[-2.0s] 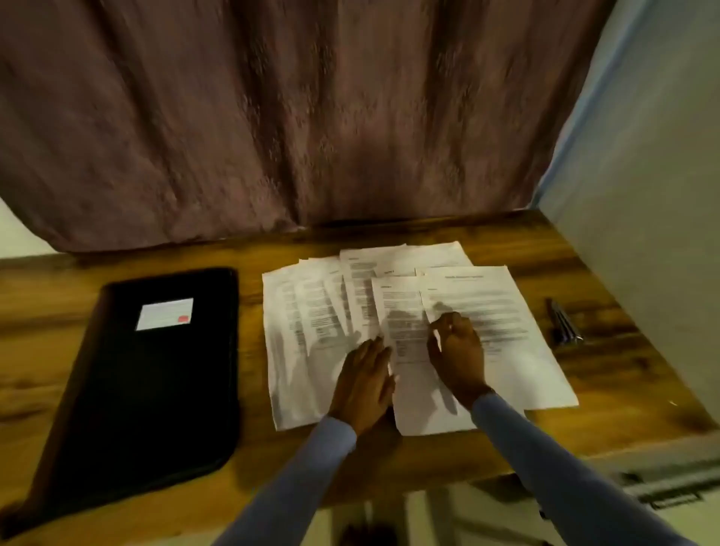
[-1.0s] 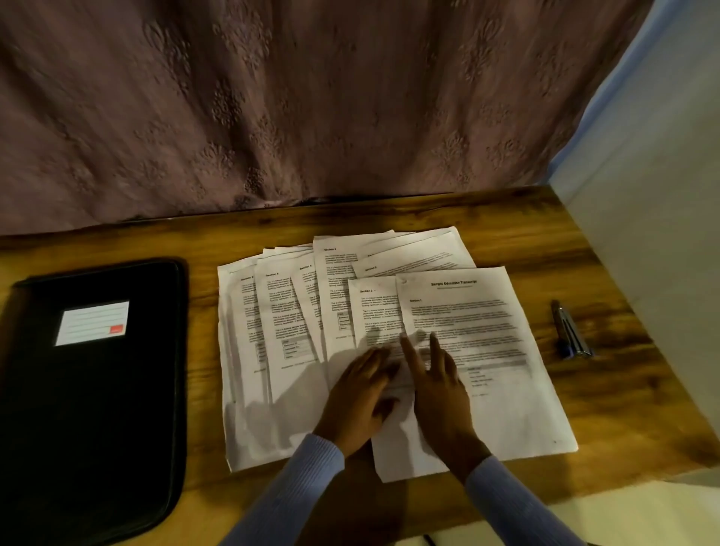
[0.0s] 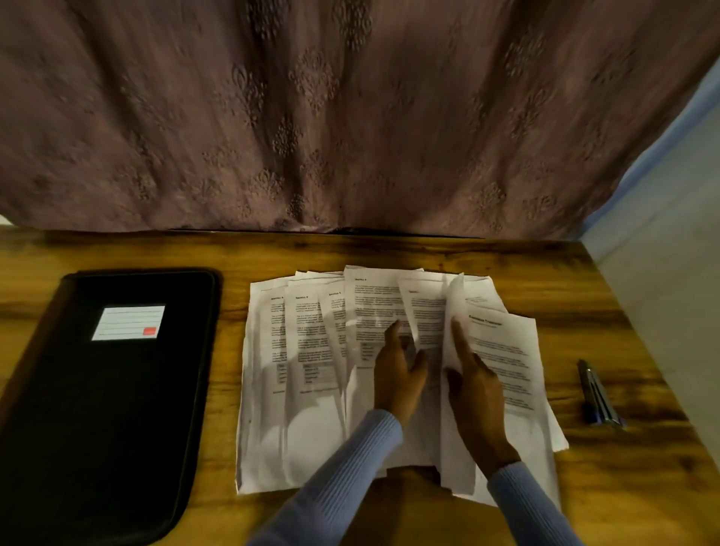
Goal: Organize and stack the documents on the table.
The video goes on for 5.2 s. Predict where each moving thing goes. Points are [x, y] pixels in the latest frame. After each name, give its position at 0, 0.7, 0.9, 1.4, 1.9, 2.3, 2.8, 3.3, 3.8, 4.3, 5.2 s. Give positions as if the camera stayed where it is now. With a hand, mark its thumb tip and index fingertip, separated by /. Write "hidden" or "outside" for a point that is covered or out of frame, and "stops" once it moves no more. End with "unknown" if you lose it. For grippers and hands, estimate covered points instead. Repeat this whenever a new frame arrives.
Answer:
stack of printed transcript pages: [501, 403] [506, 408] [502, 406] [455, 378] [442, 369] [422, 374] [414, 385] [391, 391] [367, 395] [364, 383] [367, 372]
left hand: [424, 349]/[407, 317] [403, 367]/[398, 350] [381, 379]/[378, 364] [376, 372]/[372, 342] [363, 350]/[357, 325] [350, 337]/[351, 319] [330, 319]/[352, 320] [298, 350]/[286, 332] [291, 340]/[299, 343] [293, 373]/[288, 352] [283, 367]/[273, 353]
right hand: [449, 372]/[454, 334] [444, 364]/[446, 360] [434, 373]/[440, 365] [397, 367]/[401, 359] [402, 342]/[408, 325] [373, 344]/[381, 333] [359, 365]/[372, 344] [332, 357]/[344, 336] [303, 353]/[323, 369] [343, 344]/[346, 341] [351, 340]/[345, 321]

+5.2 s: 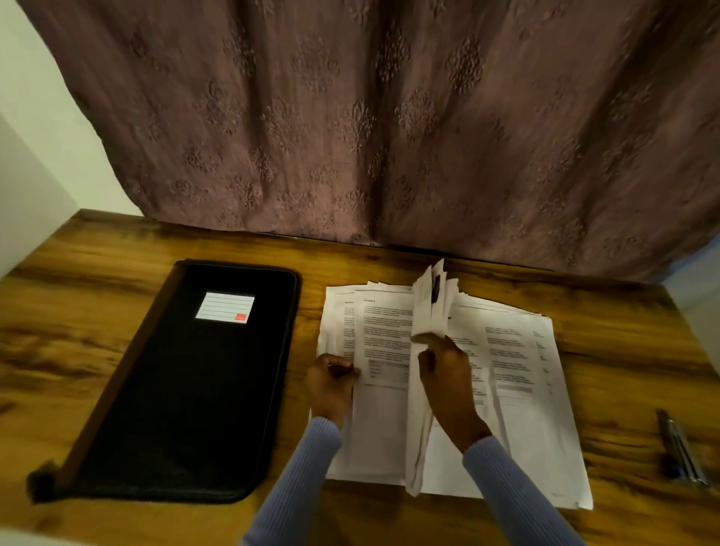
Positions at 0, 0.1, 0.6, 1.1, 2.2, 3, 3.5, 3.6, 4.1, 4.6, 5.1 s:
stack of printed transcript pages: [436, 383] [435, 384] [437, 386] [402, 392] [356, 393] [333, 345] [409, 396] [419, 400] [417, 393] [453, 292] [443, 316]
left hand: [357, 366]/[349, 351] [361, 366]/[350, 352] [355, 358]/[351, 339] [342, 345]/[348, 348] [316, 375]/[309, 347] [283, 325]/[274, 292] [364, 369]/[345, 328] [362, 370]/[349, 338] [370, 365]/[364, 332] [386, 309]/[380, 263] [402, 282]/[394, 267]
right hand: [423, 350]/[418, 331] [418, 351]/[417, 347] [427, 345]/[428, 352] [358, 348]/[392, 307] [459, 411]/[479, 376] [456, 397]/[468, 371] [460, 366]/[468, 356] [470, 373]/[476, 356] [460, 365]/[462, 346] [500, 293]/[527, 254] [467, 316]/[487, 274]

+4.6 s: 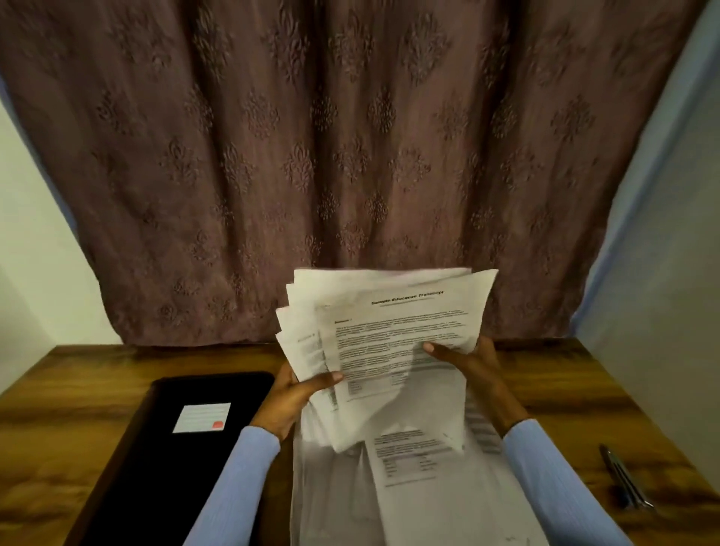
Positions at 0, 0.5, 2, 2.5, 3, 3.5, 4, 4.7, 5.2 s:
stack of printed transcript pages: [391, 358] [388, 379] [390, 391] [390, 393] [391, 403] [395, 403] [362, 388] [377, 429] [383, 430]
left hand: [344, 380]/[334, 345] [352, 356]/[346, 347] [354, 358]/[350, 344] [360, 360]/[355, 346] [364, 377]/[361, 358] [366, 382]/[362, 364] [317, 365]/[312, 356] [309, 375]/[319, 384] [329, 401]/[324, 394]
right hand: [425, 353]/[435, 322] [406, 376]/[416, 342] [429, 356]/[442, 333] [416, 364]/[428, 341] [417, 377]/[428, 352] [421, 379]/[430, 354] [436, 401]/[439, 385] [431, 399]/[439, 373] [437, 402]/[441, 378]

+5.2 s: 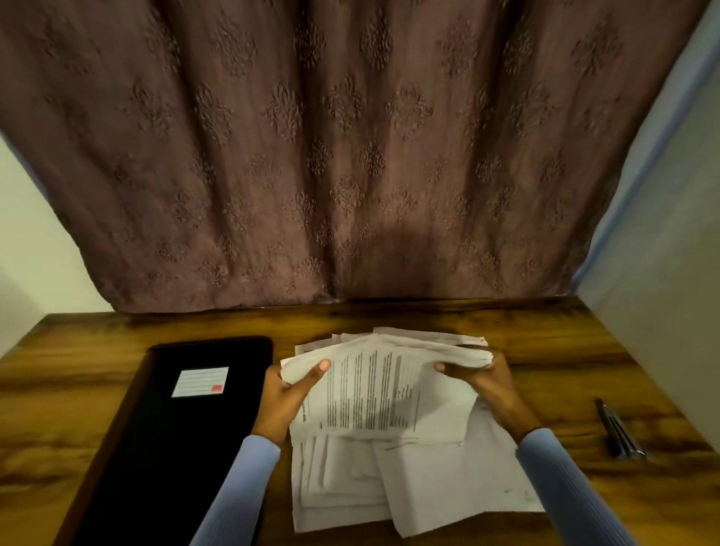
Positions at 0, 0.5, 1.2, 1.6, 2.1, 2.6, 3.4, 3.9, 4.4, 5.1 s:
stack of printed transcript pages: [382, 392] [388, 391] [388, 391] [383, 402] [382, 406] [386, 413] [376, 386] [370, 396] [368, 406] [361, 410]
left hand: [326, 365]/[321, 358] [335, 378]/[327, 362] [322, 358]/[316, 348] [319, 359]/[314, 348] [293, 341]/[302, 352] [292, 346]/[296, 342] [300, 340]/[303, 333] [288, 348]/[289, 341] [291, 360]/[295, 352] [288, 371]/[289, 366]
right hand: [437, 363]/[442, 340] [446, 365]/[452, 338] [469, 332]/[467, 326] [462, 330]/[462, 316] [460, 331]/[459, 325] [452, 336]/[451, 327] [445, 406]/[446, 388] [464, 416]/[466, 382] [465, 407]/[464, 383] [439, 421]/[446, 399]

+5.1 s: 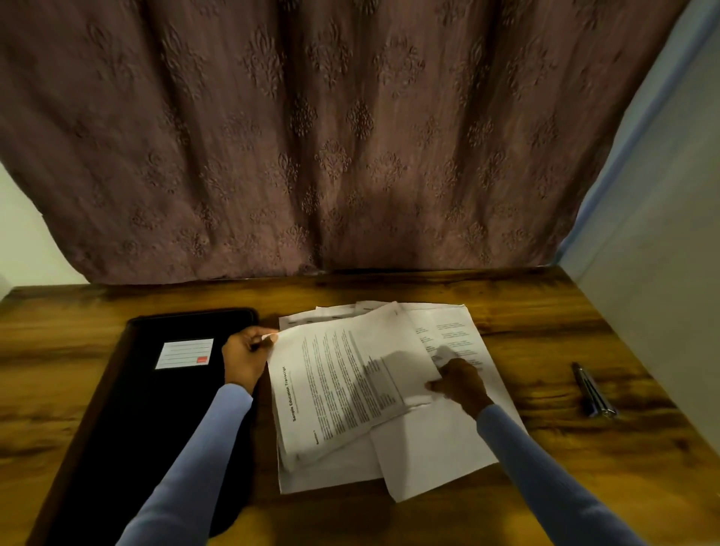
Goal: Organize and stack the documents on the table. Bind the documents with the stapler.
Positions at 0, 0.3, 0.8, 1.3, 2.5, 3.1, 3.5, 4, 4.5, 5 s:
stack of printed transcript pages: [349, 377] [351, 381] [356, 366] [371, 350] [370, 374] [412, 346] [435, 359] [425, 357] [431, 358] [428, 361]
metal and blue stapler: [593, 392] [593, 392] [593, 392] [593, 392] [593, 392] [593, 392] [594, 389] [496, 375] [437, 429] [445, 465]
left hand: [275, 341]/[276, 336] [273, 342]/[276, 336] [264, 339]/[267, 332] [289, 359]/[287, 368] [317, 436]/[314, 421] [383, 419]/[379, 399] [407, 422]/[404, 408] [405, 420]/[400, 409] [399, 417]/[395, 412] [395, 412]/[391, 405]
right hand: [424, 386]/[432, 365] [427, 382]/[433, 360] [452, 372]/[452, 340] [459, 376]/[460, 354] [453, 392]/[458, 371] [519, 381]/[525, 381] [571, 405]/[585, 384] [487, 376]/[491, 368] [442, 384]/[424, 393] [420, 413]/[413, 443]

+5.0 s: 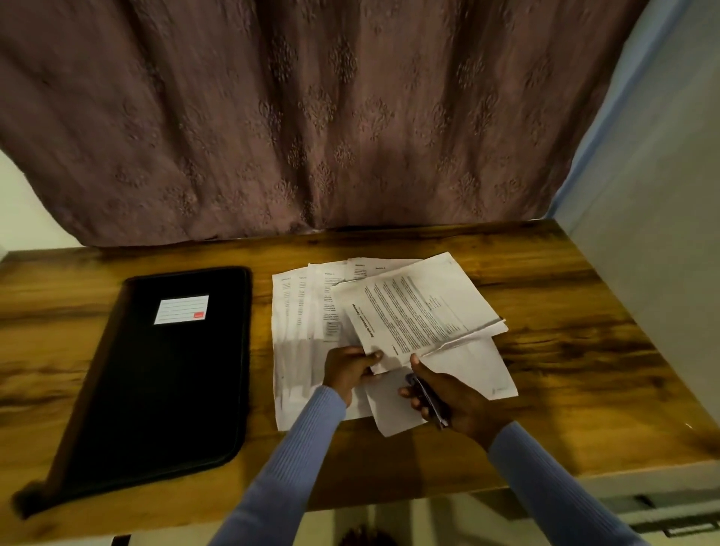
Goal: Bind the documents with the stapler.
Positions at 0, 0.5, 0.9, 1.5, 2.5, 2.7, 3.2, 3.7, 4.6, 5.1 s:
stack of printed transcript pages: [416, 310] [415, 308] [418, 308] [419, 307] [407, 309] [408, 309] [407, 310] [409, 297] [381, 275] [380, 275]
metal and blue stapler: [429, 400] [411, 391] [405, 381] [397, 379] [400, 385] [424, 393] [545, 338] [549, 347] stops
left hand: [384, 357]/[381, 351] [381, 350]/[377, 342] [387, 351]/[383, 339] [384, 354]/[381, 348] [395, 353]/[391, 352] [391, 356]/[387, 353] [388, 368]/[383, 352] [383, 322]/[375, 309] [327, 237]/[313, 217] [343, 264]/[337, 254]
right hand: [407, 356]/[401, 383] [405, 366]/[397, 372] [395, 356]/[385, 367] [385, 353]/[377, 355] [384, 360]/[384, 371] [400, 369]/[404, 387] [541, 338]/[549, 337] [466, 311]/[470, 296] [407, 262]/[419, 238] [404, 274]/[417, 250]

